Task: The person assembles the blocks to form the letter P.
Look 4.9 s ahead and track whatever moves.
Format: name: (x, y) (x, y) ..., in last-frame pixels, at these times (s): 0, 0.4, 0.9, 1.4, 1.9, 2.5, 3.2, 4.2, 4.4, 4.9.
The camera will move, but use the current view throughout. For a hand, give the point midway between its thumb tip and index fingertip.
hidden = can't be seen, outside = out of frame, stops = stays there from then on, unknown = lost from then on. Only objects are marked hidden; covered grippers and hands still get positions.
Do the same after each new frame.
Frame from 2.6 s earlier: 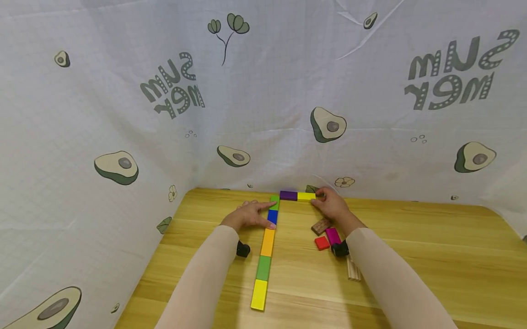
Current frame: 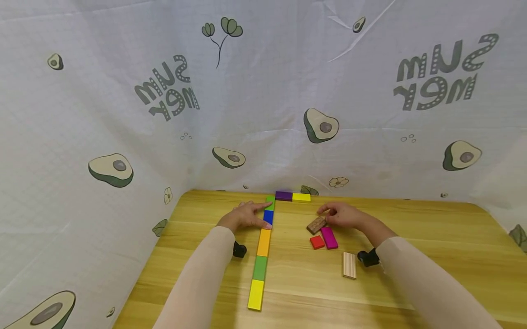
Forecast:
dark brown wooden block: (316, 224) (318, 224) (315, 223) (315, 220) (322, 203) (321, 199) (321, 198) (320, 202) (319, 203) (318, 207)
right hand: (332, 219) (333, 223) (330, 225) (331, 221) (337, 203) (338, 201) (337, 201) (333, 199) (330, 199) (331, 207)

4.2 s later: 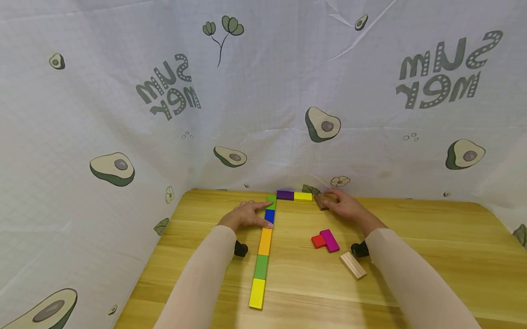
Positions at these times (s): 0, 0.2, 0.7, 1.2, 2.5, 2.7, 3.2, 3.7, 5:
small red block: (318, 241) (318, 241) (318, 241) (318, 241) (318, 241) (318, 241) (318, 241) (310, 243) (278, 225)
right hand: (335, 198) (332, 198) (333, 206) (328, 208) (331, 212) (330, 227) (329, 247) (322, 247) (289, 229)

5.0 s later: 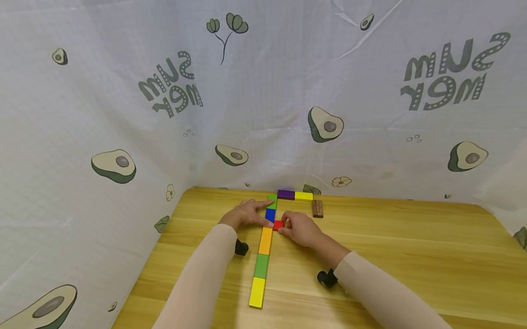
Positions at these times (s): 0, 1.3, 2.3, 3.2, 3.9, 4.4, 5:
magenta block: hidden (329, 249) (325, 242) (296, 229) stops
right hand: (290, 229) (335, 250) (342, 253) (312, 232) (311, 231) (330, 239) (354, 260)

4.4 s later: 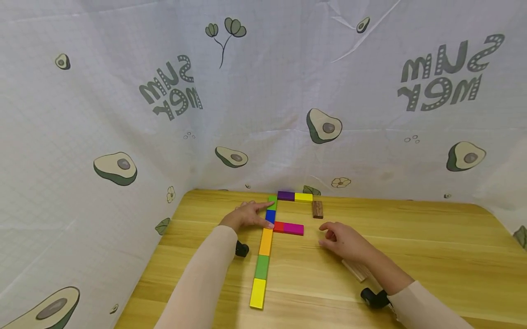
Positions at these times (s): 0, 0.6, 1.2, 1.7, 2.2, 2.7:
light striped wooden block: (355, 270) (355, 269) (355, 271) (353, 270) (345, 260) (325, 231)
right hand: (329, 239) (354, 260) (364, 272) (367, 276) (357, 266) (338, 237)

